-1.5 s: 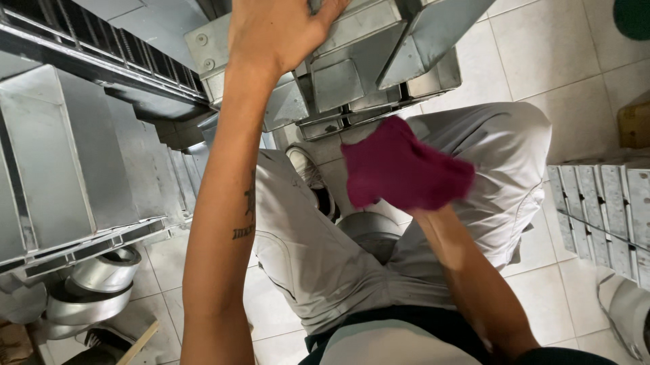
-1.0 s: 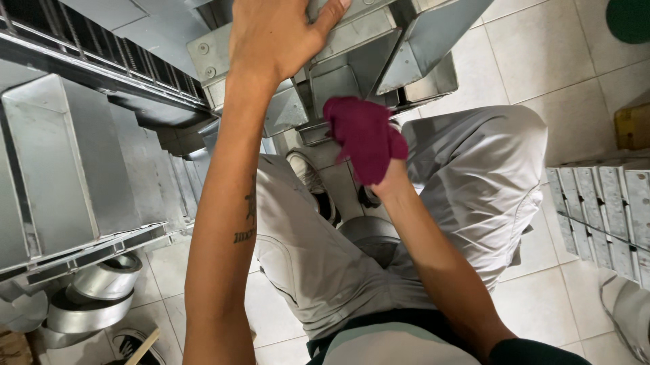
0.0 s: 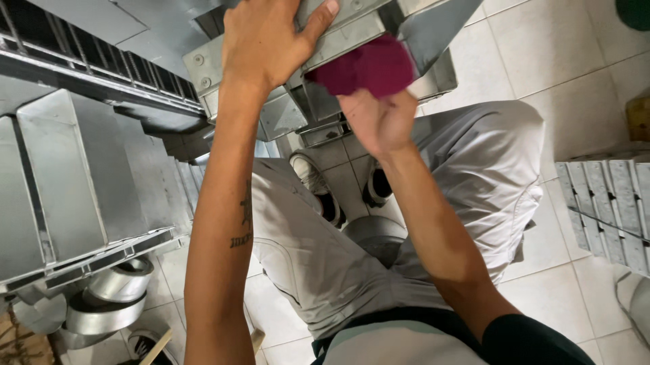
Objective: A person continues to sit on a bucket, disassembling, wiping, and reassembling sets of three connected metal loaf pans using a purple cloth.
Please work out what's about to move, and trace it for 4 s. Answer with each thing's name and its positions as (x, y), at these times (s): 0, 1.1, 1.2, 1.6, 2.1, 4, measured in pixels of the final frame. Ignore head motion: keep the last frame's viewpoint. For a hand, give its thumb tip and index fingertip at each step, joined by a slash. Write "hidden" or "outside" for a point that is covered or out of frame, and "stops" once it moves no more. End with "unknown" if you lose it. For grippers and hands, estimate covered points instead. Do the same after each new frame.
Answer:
purple cloth: (368, 69) (359, 75) (356, 78) (356, 63) (340, 72) (346, 81)
left hand: (332, 11)/(308, 3) (331, 12)/outside (331, 11)/outside (333, 9)/outside (331, 8)/outside (337, 21)/(316, 4)
right hand: (371, 89)/(357, 64) (355, 97)/(356, 99) (355, 99)/(352, 95) (379, 52)/(352, 54) (356, 66)/(350, 73) (383, 126)/(357, 89)

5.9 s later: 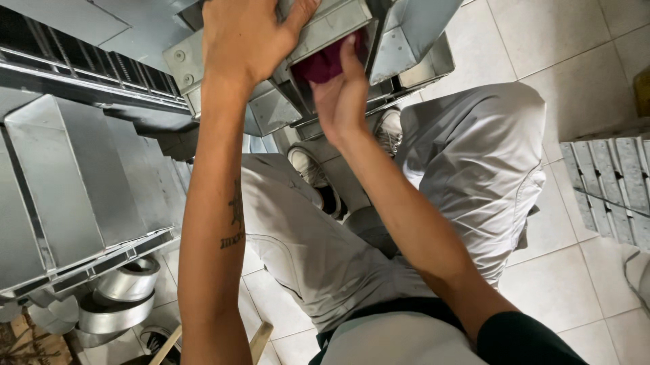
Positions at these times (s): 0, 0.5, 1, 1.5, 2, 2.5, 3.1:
purple cloth: (323, 64) (317, 62) (312, 78) (311, 89) (305, 90) (309, 82) (309, 85)
right hand: (351, 45)/(325, 34) (330, 55)/(324, 35) (314, 99)/(308, 92) (311, 96)/(316, 87) (301, 114)/(302, 123) (309, 98)/(305, 112) (310, 105)/(307, 97)

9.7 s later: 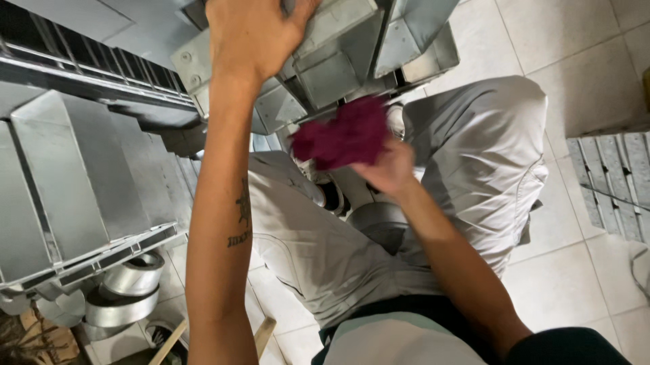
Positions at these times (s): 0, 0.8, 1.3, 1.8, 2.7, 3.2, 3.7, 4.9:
purple cloth: (343, 135) (331, 80) (326, 85) (363, 50) (363, 61) (356, 56) (336, 82) (403, 42)
left hand: outside outside outside outside outside outside/(281, 7) outside/(299, 0) outside
right hand: (375, 144)/(363, 134) (314, 107)/(314, 92) (311, 104)/(313, 95) (382, 39)/(357, 15) (343, 84)/(339, 91) (346, 65)/(345, 80) (325, 119)/(340, 130) (433, 51)/(398, 55)

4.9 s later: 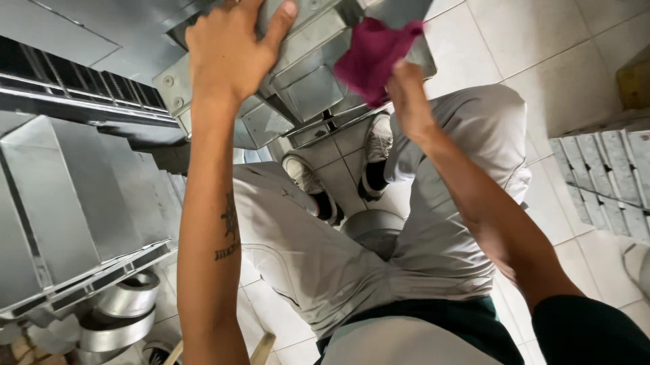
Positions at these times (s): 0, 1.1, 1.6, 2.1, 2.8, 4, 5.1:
purple cloth: (374, 57) (366, 48) (362, 53) (365, 64) (398, 18) (387, 43) (397, 101)
set of three connected metal loaf pans: (295, 66) (314, 51) (317, 49) (320, 52) (323, 46) (313, 58) (323, 54)
left hand: (290, 10)/(266, 15) (296, 13)/outside (299, 15)/outside (299, 16)/(279, 1) (298, 9)/outside (299, 19)/(281, 2) (333, 79)/outside
right hand: (402, 65)/(371, 69) (368, 67)/(366, 36) (362, 64)/(357, 90) (365, 61)/(354, 93) (417, 15)/(418, 7) (397, 78)/(387, 54) (435, 85)/(411, 78)

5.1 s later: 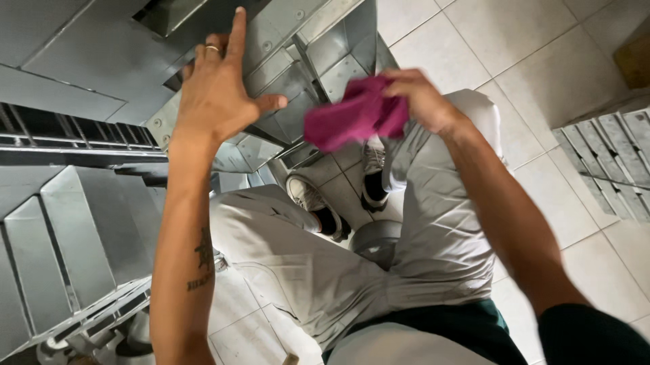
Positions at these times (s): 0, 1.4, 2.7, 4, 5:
purple cloth: (355, 114) (358, 86) (367, 81) (370, 67) (368, 69)
set of three connected metal loaf pans: (274, 83) (271, 78) (265, 78) (262, 81) (256, 87)
left hand: (286, 103)/(238, 15) (292, 48)/(261, 50) (293, 46)/(265, 46) stops
right hand: (385, 96)/(366, 92) (356, 113)/(357, 120) (343, 107)/(346, 97) (362, 113)/(354, 107) (363, 107)/(365, 111)

